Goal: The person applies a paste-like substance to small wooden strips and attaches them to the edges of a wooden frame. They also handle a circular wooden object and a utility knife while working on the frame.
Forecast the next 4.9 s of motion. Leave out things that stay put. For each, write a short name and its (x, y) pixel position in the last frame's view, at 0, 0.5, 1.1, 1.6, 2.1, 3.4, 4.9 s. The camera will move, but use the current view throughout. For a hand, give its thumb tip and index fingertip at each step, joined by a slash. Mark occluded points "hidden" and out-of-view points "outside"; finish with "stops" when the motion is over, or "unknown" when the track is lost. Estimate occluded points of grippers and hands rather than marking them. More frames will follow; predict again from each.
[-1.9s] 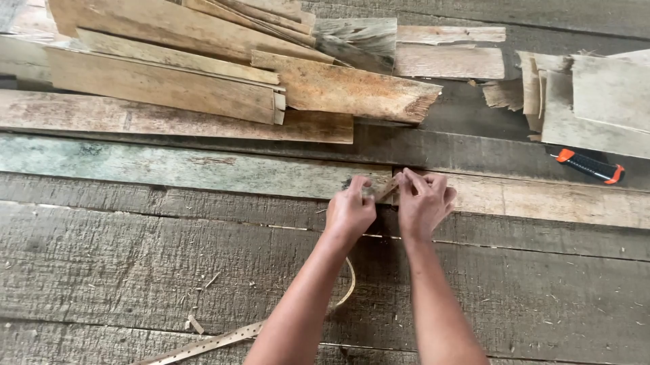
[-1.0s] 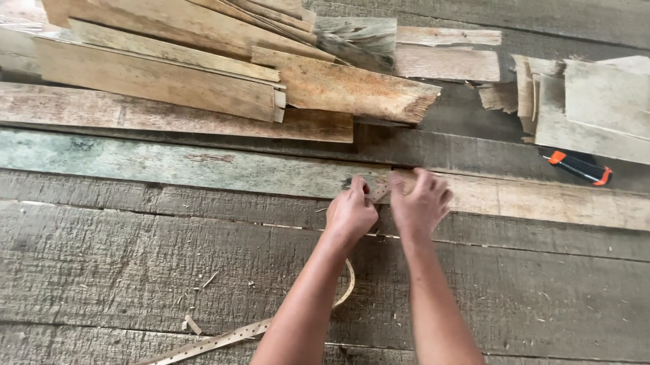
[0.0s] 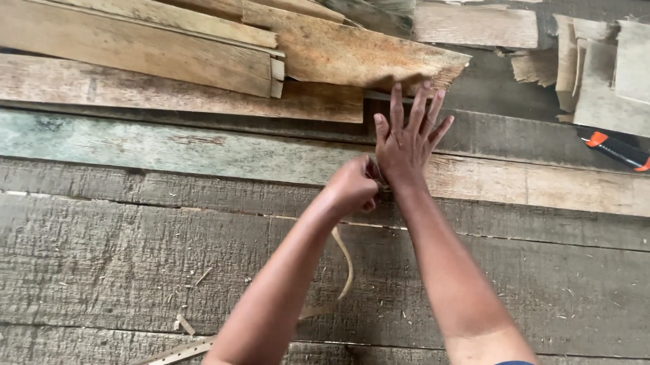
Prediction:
perforated brown paper tape strip: (343, 292) (325, 307) (319, 347) outside outside outside outside
left hand: (373, 189)/(380, 178) (345, 199)/(356, 186) (330, 250)/(329, 193) outside/(254, 364) outside outside outside
right hand: (379, 114)/(398, 83) (422, 95)/(436, 68) (341, 244)/(335, 237) outside outside outside outside

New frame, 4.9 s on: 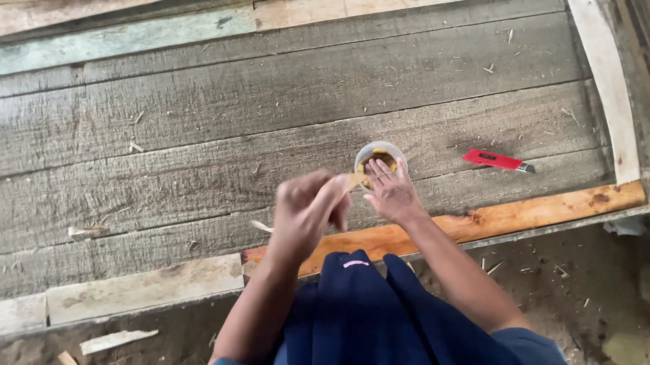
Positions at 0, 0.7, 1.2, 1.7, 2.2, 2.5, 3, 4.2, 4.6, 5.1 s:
perforated brown paper tape strip: (352, 181) (469, 243) outside outside outside (625, 190) (634, 188) (624, 189) (637, 193) outside
left hand: (348, 180)/(352, 218) (449, 281)/(455, 271) (557, 292)/(584, 275) (583, 203)/(578, 188) (592, 201)/(610, 172) (612, 200)/(645, 167) (608, 206)/(635, 176) (611, 206)/(623, 187) (614, 206)/(624, 186) outside
right hand: (365, 197)/(367, 168) (507, 190)/(518, 166) outside outside outside (630, 188)/(621, 191) (635, 188)/(627, 193) (629, 195)/(623, 200) (649, 196)/(641, 199) outside

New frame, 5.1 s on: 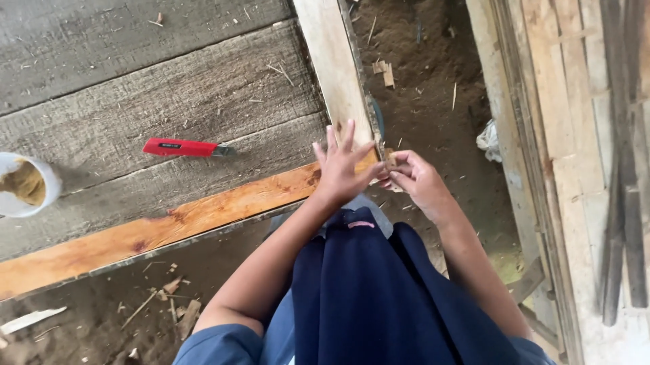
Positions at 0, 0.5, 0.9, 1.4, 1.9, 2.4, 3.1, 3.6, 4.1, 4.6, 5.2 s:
perforated brown paper tape strip: (390, 164) (372, 162) (356, 179) (352, 177) (354, 173) (389, 165) (457, 141) (586, 92) outside outside outside
left hand: (383, 168)/(376, 145) (371, 152)/(371, 148) (349, 162)/(369, 136) (341, 165)/(366, 150) (333, 171)/(357, 158) (379, 130)/(399, 104) (449, 165)/(468, 114) (595, 113)/(584, 69) outside outside outside
right hand: (387, 174)/(385, 155) (369, 172)/(366, 178) (354, 161)/(352, 162) (354, 162)/(349, 170) (349, 180)/(346, 186) (393, 170)/(391, 164) (470, 149)/(470, 146) (643, 68)/outside (627, 0)/outside outside outside

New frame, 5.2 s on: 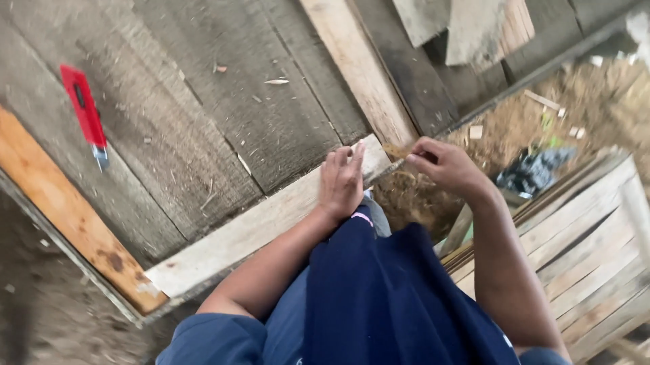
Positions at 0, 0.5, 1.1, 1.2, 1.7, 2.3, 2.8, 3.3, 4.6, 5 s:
perforated brown paper tape strip: (396, 152) (400, 138) (421, 123) (425, 124) (437, 129) (487, 108) (486, 114) (486, 121) (456, 136) (452, 136)
left hand: (357, 171)/(362, 145) (383, 162)/(394, 150) (429, 140)/(422, 123) (437, 138)/(425, 122) (446, 144)/(436, 125) (456, 155)/(445, 133) (455, 162)/(448, 144) (459, 157)/(452, 148) (440, 161)/(443, 141) (444, 154)/(453, 142)
right hand: (409, 163)/(409, 158) (411, 132)/(412, 129) (425, 116)/(425, 119) (430, 116)/(429, 119) (441, 121)/(438, 125) (475, 115)/(472, 104) (456, 135)/(460, 117) (471, 122)/(468, 120) (464, 140)/(462, 144) (452, 137)/(454, 138)

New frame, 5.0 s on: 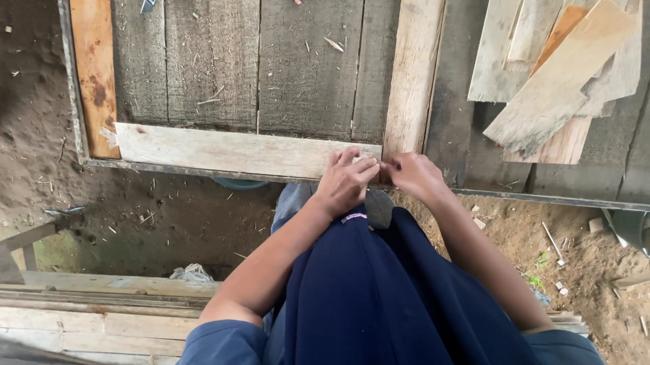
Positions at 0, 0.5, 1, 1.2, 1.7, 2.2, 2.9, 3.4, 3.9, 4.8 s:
perforated brown paper tape strip: (384, 165) (389, 166) (398, 168) (409, 165) (420, 156) (434, 173) (538, 216) (555, 212) (245, 278) outside
left hand: (364, 175)/(379, 170) (363, 177)/(379, 169) (385, 152)/(399, 147) (406, 162)/(421, 118) (412, 152)/(425, 111) (418, 156)/(433, 113) (530, 153)/(554, 128) (487, 165)/(504, 125) (265, 288)/(271, 261) outside
right hand: (382, 166)/(389, 172) (396, 172)/(400, 181) (403, 168)/(406, 176) (412, 168)/(411, 176) (418, 155)/(417, 167) (452, 164)/(445, 170) (569, 223)/(557, 219) (590, 209)/(568, 193) (246, 295)/(226, 281) outside

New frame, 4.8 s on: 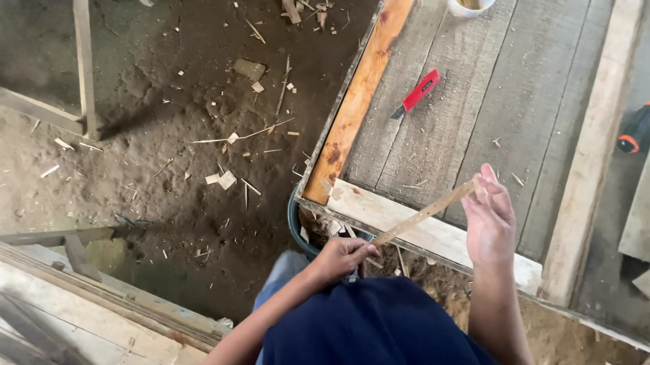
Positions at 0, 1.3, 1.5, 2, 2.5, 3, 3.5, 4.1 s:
perforated brown paper tape strip: (425, 213) outside outside outside outside outside outside outside
left hand: (373, 247)/(376, 260) outside outside outside outside outside outside outside
right hand: (473, 201)/(481, 186) outside outside outside outside outside outside outside

